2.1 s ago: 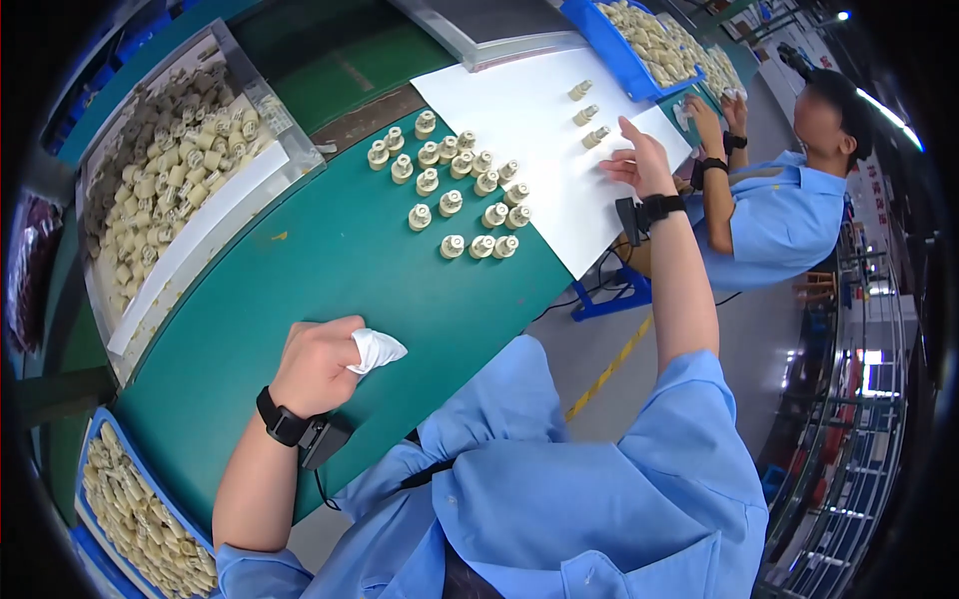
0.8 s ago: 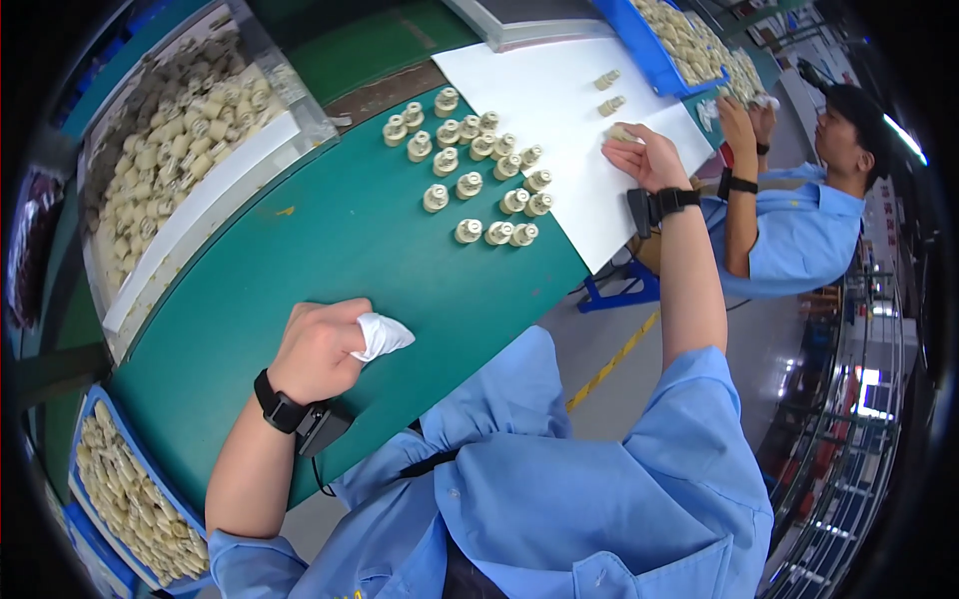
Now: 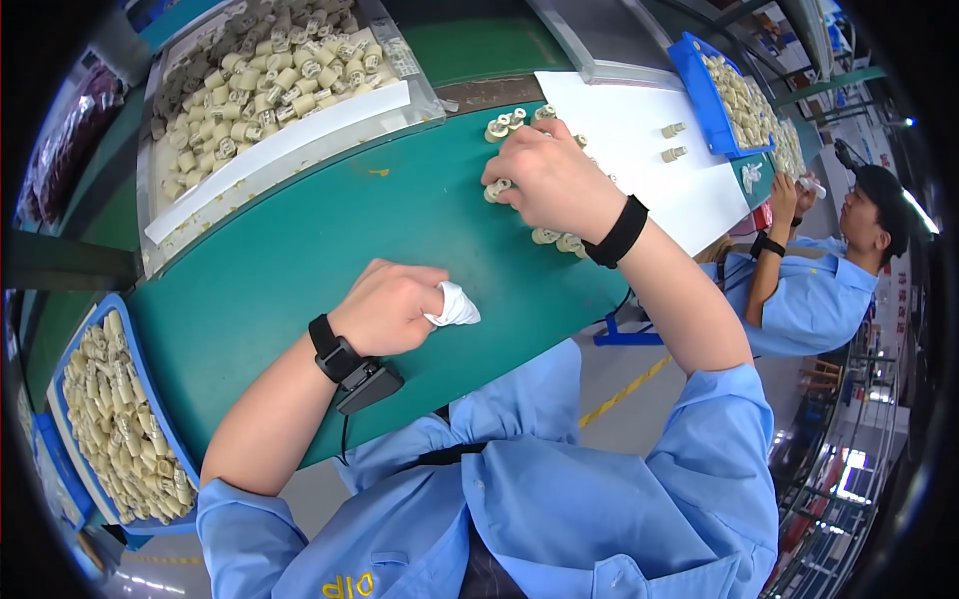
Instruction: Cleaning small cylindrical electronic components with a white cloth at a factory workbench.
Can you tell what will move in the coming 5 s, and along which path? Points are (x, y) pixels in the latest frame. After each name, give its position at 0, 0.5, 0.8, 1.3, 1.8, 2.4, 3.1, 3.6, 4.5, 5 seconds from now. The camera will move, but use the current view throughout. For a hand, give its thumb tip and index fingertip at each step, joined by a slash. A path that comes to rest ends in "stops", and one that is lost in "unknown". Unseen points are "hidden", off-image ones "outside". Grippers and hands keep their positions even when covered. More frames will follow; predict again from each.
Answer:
white cloth: (456, 305) (446, 306) (443, 309) (440, 313) (461, 307) (449, 309) (437, 313) (437, 316) (449, 309) (458, 306)
cream cylindrical component: (673, 154) (673, 154) (673, 154) (668, 152) (632, 135) (476, 170) stops
cream cylindrical component: hidden hidden hidden hidden hidden (726, 157) (726, 157) (696, 166) (625, 121) (448, 177)
left hand: (419, 313)/(439, 317) (422, 311)/(452, 315) (420, 310)/(450, 316) (410, 318)/(430, 320) (427, 313)/(447, 317) (421, 315)/(447, 319) (414, 313)/(436, 319) (411, 319)/(445, 322) (416, 314)/(437, 317) (425, 312)/(458, 314)
right hand: (511, 192)/(499, 177) (698, 131)/(699, 135) (680, 140)/(669, 154) (677, 138)/(667, 152) (643, 132)/(631, 132) (496, 145)/(507, 130) (699, 163)/(687, 180) (688, 158)/(673, 176) (617, 137)/(614, 128) (463, 181)/(455, 166)

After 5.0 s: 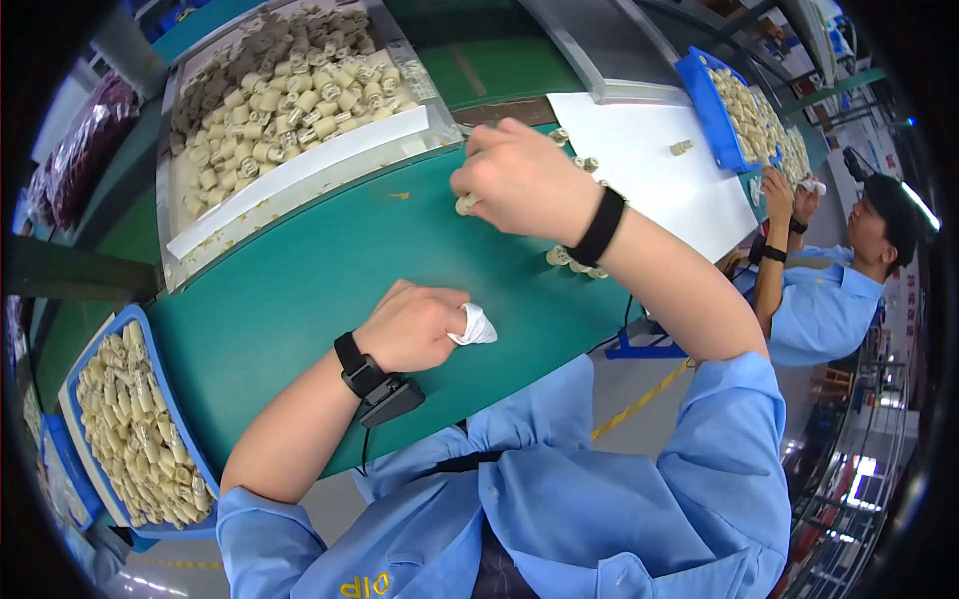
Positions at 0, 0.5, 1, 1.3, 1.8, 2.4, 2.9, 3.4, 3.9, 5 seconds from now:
white cloth: (475, 325) (462, 326) (455, 326) (453, 331) (451, 329) (466, 319) (452, 315) (432, 299) (413, 261) (352, 248)
cream cylindrical component: (680, 147) (680, 147) (680, 147) (678, 147) (675, 146) (516, 141) (485, 167) stops
left hand: (444, 330)/(475, 333) (440, 332)/(465, 335) (439, 330)/(458, 334) (432, 336)/(449, 338) (435, 332)/(454, 335) (439, 329)/(469, 332) (438, 319)/(469, 326) (429, 303)/(450, 302) (413, 269)/(425, 253) (366, 250)/(376, 247)
right hand: (479, 205)/(472, 190) (665, 130)/(672, 119) (687, 130)/(678, 152) (685, 133)/(678, 151) (677, 132)/(671, 144) (523, 148)/(525, 130) (504, 153)/(483, 134) (603, 362)/(603, 350) (595, 396)/(596, 387) (362, 244)/(378, 273)

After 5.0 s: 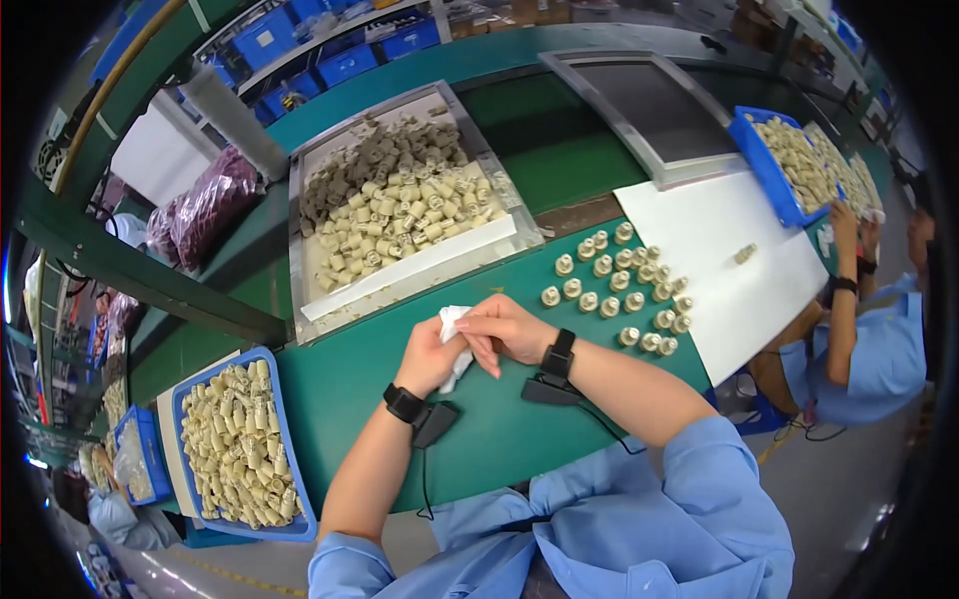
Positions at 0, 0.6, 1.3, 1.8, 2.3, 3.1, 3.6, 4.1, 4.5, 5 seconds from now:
left hand: (466, 328)/(475, 326) (478, 334)/(481, 323) (448, 349)/(452, 328) (451, 349)/(453, 336) (451, 347)/(452, 336) (455, 345)/(452, 346) (458, 345)/(463, 333) stops
right hand: (461, 322)/(473, 345) (478, 301)/(501, 330) (455, 322)/(467, 347) (456, 323)/(469, 347) (455, 322)/(467, 345) (454, 326)/(466, 348) (553, 389)/(592, 391) (755, 251)/(748, 269) (748, 253)/(740, 270) (741, 254)/(735, 269)

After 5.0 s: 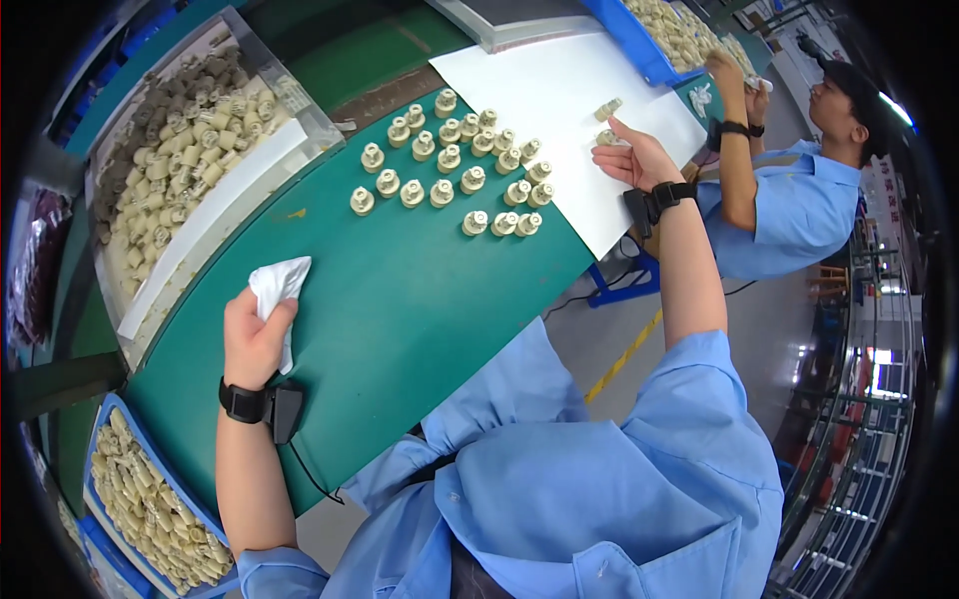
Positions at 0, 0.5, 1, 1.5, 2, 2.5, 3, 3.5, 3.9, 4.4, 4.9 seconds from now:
cream cylindrical component: (608, 136) (501, 148) (499, 164) stops
cream cylindrical component: (607, 109) (607, 109) (607, 109) (607, 109) (607, 113) (608, 111) (608, 112) (604, 115) (500, 90) (466, 99) (466, 99)
right hand: (612, 119)/(605, 136) (522, 147)/(527, 134) (511, 166)/(501, 149) (630, 90)/(629, 103) (614, 92)/(610, 112) (614, 92)/(606, 108) (613, 94)/(606, 108) (606, 97)/(598, 109) (501, 92)/(506, 83) (521, 77)/(508, 60) (633, 72)/(627, 88)

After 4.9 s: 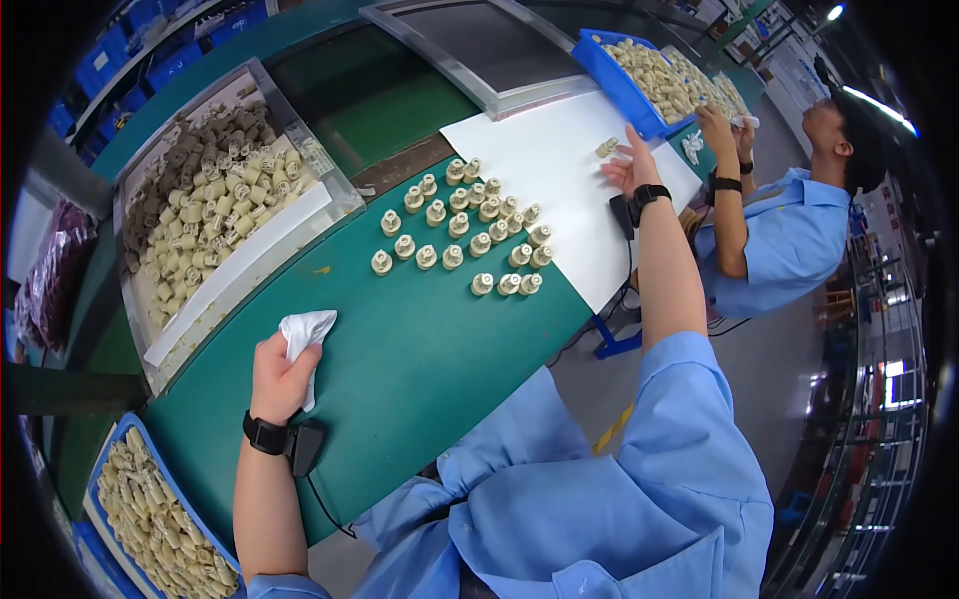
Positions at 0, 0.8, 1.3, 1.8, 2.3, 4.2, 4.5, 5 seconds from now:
white cloth: (306, 331) (301, 335) (320, 327) stops
cream cylindrical component: (607, 147) (604, 147) (597, 143) (466, 257) (452, 296) (460, 281) stops
bunch of cream cylindrical components: (520, 249) (520, 249) (520, 249) (520, 249) (520, 249) (520, 249) (505, 238) (502, 230)
right hand: (624, 130)/(620, 145) (609, 130)/(607, 149) (605, 130)/(601, 135) (500, 242)/(497, 223) (482, 294)/(469, 279) (495, 281)/(491, 212) (495, 272)/(493, 202) (488, 256)/(488, 200)

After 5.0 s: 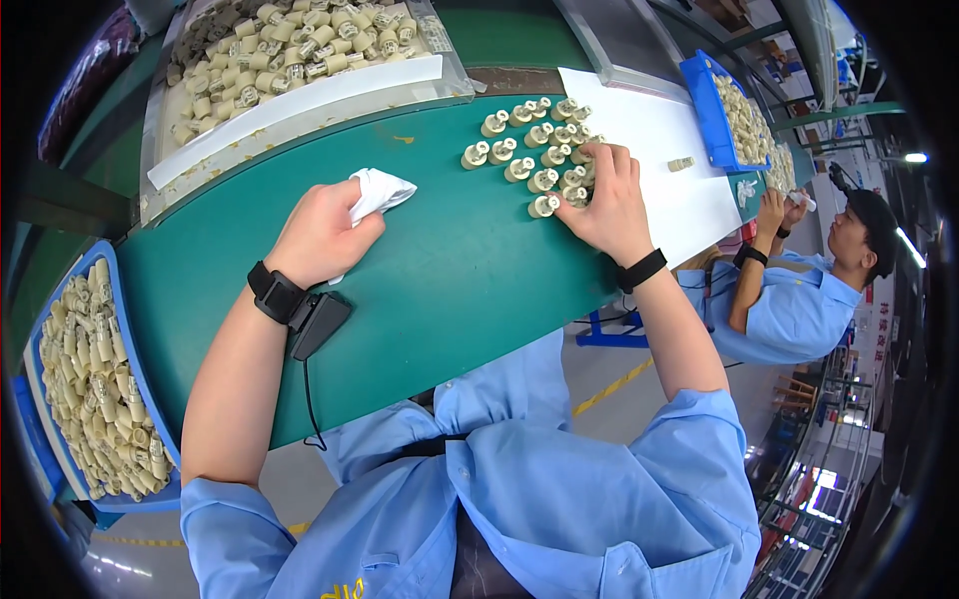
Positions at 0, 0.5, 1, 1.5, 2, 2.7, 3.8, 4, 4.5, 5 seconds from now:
white cloth: (381, 192) (382, 190) (380, 191) (379, 193) (375, 194) (370, 195) (630, 186) (619, 179) (550, 120) (190, 3)
bunch of cream cylindrical components: (578, 180) (578, 173) (581, 165) (628, 167) (671, 178) (656, 194) (682, 206) (678, 200) (674, 204) (668, 194)
few cream cylindrical components: hidden hidden hidden (608, 203) (608, 203) (608, 203) (625, 215) (614, 207) (556, 135) hidden
left hand: (373, 217)/(379, 206) (374, 217)/(379, 206) (373, 216)/(375, 207) (372, 217)/(376, 205) (370, 217)/(377, 202) (368, 214)/(377, 198) (619, 214)/(614, 196) (612, 206)/(604, 188) (578, 157)/(550, 146) outside/(206, 9)
right hand: (563, 196)/(586, 146) (566, 184)/(578, 154) (566, 176)/(574, 150) (608, 148)/(607, 144) (690, 150)/(672, 144) (676, 165)/(659, 161) (689, 184)/(674, 173) stops

